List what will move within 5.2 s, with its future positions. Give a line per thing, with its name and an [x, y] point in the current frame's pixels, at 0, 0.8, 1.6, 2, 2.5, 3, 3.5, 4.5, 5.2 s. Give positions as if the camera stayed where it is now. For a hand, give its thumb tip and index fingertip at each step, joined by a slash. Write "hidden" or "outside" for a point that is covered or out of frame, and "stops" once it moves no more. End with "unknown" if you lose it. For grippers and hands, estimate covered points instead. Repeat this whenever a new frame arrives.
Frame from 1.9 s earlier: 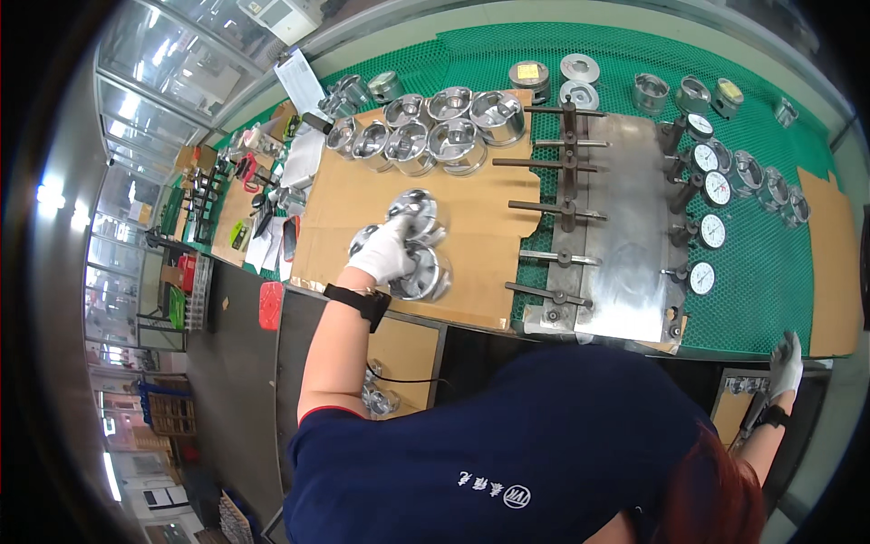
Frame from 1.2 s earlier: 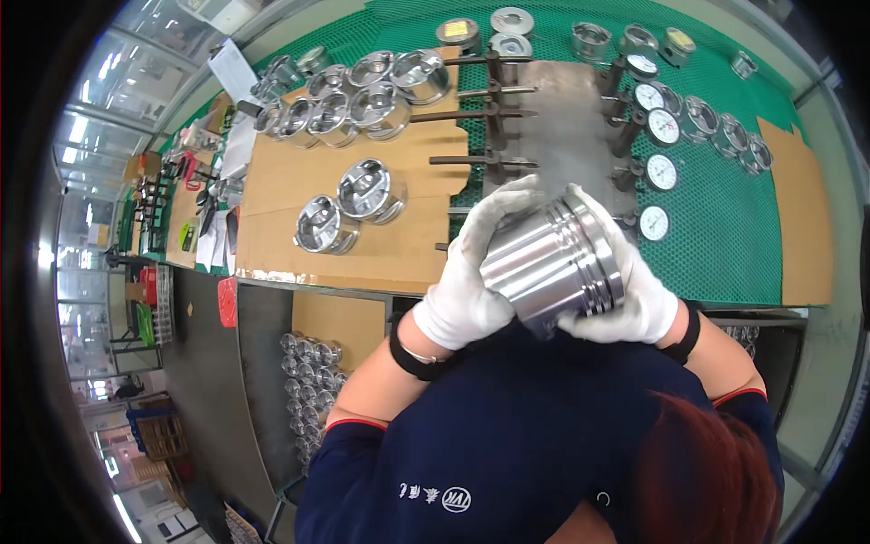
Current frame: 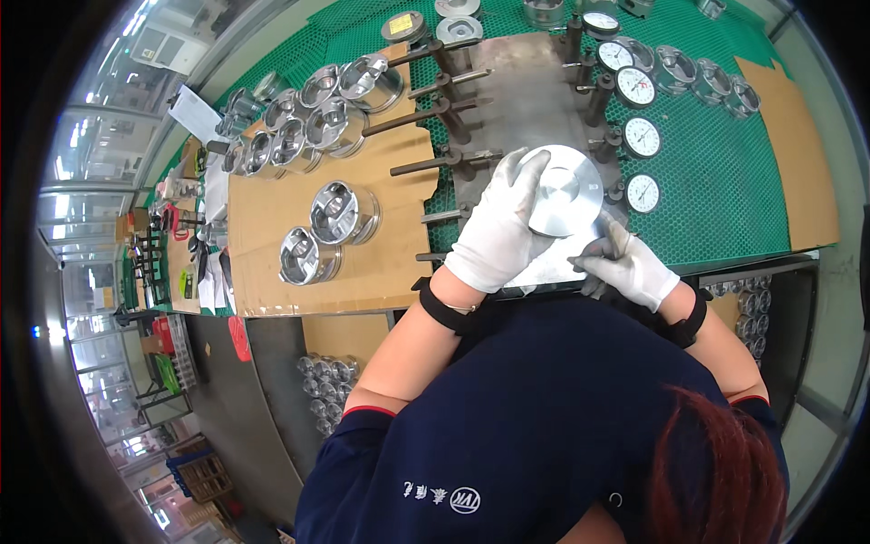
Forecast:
silver metal piston: [560, 190] [561, 188] [751, 147] [756, 141] [757, 131] stops
silver metal piston: [307, 256] [307, 256] [307, 256] [299, 250] [326, 281] [522, 260] [552, 223] [559, 187] [558, 215]
left hand: [553, 234]/[547, 155] [555, 232]/[544, 152] [372, 221]/[334, 190] [325, 267]/[289, 246] [334, 257]/[329, 261] [466, 249]/[496, 237] [547, 261]/[541, 189] [557, 229]/[541, 156] [553, 228]/[541, 178]
right hand: [583, 265]/[596, 210] [580, 263]/[594, 210] [754, 154]/[748, 164] [753, 139]/[748, 142] [760, 145]/[755, 137] [561, 306]/[555, 184] [566, 267]/[569, 175] [583, 261]/[595, 206] [585, 266]/[594, 197]

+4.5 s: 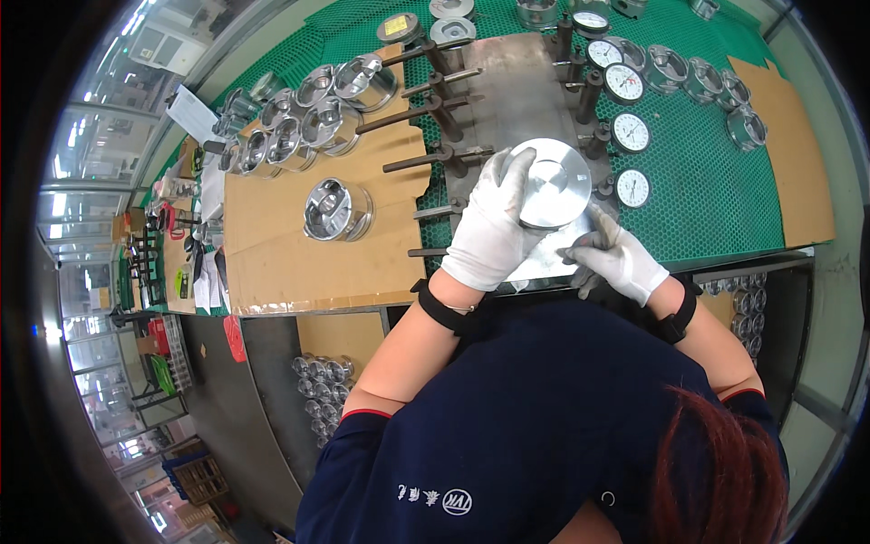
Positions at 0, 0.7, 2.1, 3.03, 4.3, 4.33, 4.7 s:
silver metal piston: [549, 184] [554, 211] [723, 119] stops
silver metal piston: [337, 209] [337, 209] [346, 248] [542, 213] [558, 217] [571, 221] [723, 157]
left hand: [547, 224]/[531, 152] [542, 222]/[530, 173] [336, 221]/[332, 230] [533, 254]/[532, 181] [547, 222]/[538, 171] [549, 224]/[541, 179] [573, 247]/[575, 211]
right hand: [574, 256]/[586, 202] [575, 260]/[584, 192] [741, 153]/[733, 150] [545, 252]/[540, 166] [573, 267]/[593, 188] [576, 269]/[599, 182] [737, 168]/[722, 157]

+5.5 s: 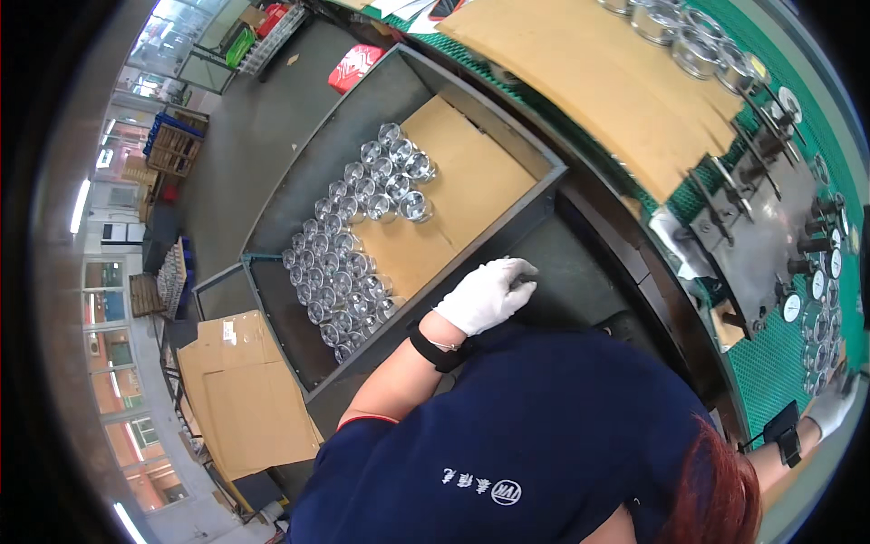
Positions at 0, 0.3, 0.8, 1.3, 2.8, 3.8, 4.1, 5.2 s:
bunch of silver pistons: [413, 184] [413, 184] [413, 184] [414, 184] [433, 184] [569, 25] [574, 10] hidden
bunch of silver pistons: hidden [366, 198] [366, 198] [365, 198] [383, 221] [387, 142] [468, 21] [492, 8]
left hand: [530, 288]/[532, 273] [436, 274]/[440, 266] [356, 258]/[355, 257] [374, 211]/[366, 197] [392, 221]/[383, 216] [394, 153]/[391, 131] [477, 31]/[477, 19] [359, 242]/[355, 237]

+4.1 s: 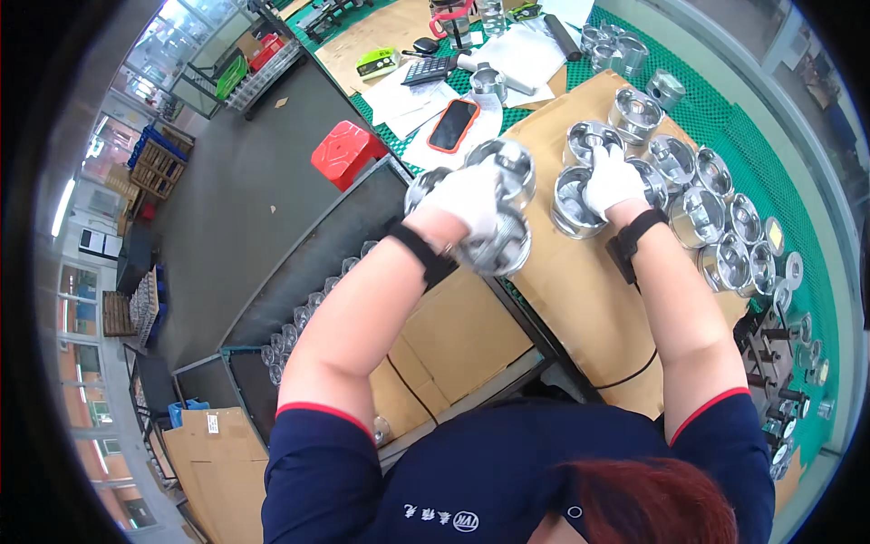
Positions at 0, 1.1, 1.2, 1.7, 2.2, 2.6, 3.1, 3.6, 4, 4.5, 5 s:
bunch of silver pistons: [476, 204] [502, 180] stops
bunch of silver pistons: [373, 276] [373, 276] [373, 276] [383, 276] [395, 283] [394, 288] [439, 318] [466, 347] [478, 362] [616, 357] [672, 318]
bunch of silver pistons: [332, 290] [332, 290] [332, 290] [332, 290] [338, 297] [338, 298] [358, 289] [363, 331] [348, 413] [350, 413] [536, 324]
left hand: [486, 221]/[486, 191] [341, 382]/[336, 371] [338, 380]/[334, 370] [331, 319]/[321, 306] [338, 294]/[336, 289] [340, 295]/[338, 292] [365, 293]/[362, 274] [374, 331]/[360, 313] [356, 416]/[345, 396] [358, 417]/[346, 396] [549, 338]/[552, 296]
right hand: [595, 178]/[598, 151] [389, 298]/[376, 268] [373, 305]/[374, 279] [369, 275]/[384, 267] [380, 284]/[402, 266] [383, 297]/[397, 275] [437, 327]/[434, 295] [461, 360]/[464, 329] [464, 384]/[481, 341] [608, 379]/[633, 344] [665, 327]/[674, 295]

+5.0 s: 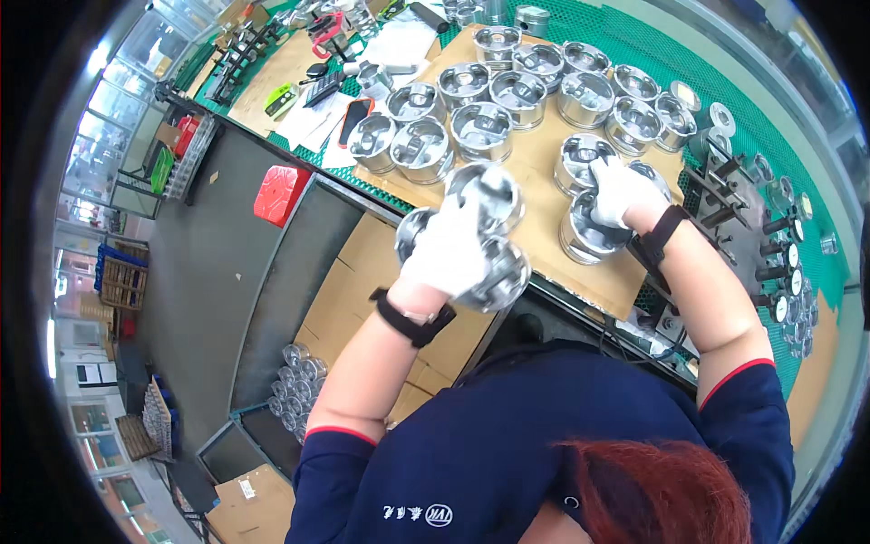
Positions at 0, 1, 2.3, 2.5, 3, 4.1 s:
bunch of silver pistons: [465, 234] [535, 203] stops
silver metal piston: hidden [442, 346] [729, 327] [733, 321] [731, 320] [743, 306]
left hand: [487, 246]/[474, 209] [465, 324]/[445, 291] [722, 343]/[755, 304] [756, 389]/[783, 361] [800, 484]/[820, 460] [717, 326]/[736, 307]
right hand: [601, 200]/[598, 172] [686, 355]/[678, 322] [722, 348]/[759, 295] [721, 353]/[762, 308] [744, 358]/[767, 326] [710, 359]/[726, 327]

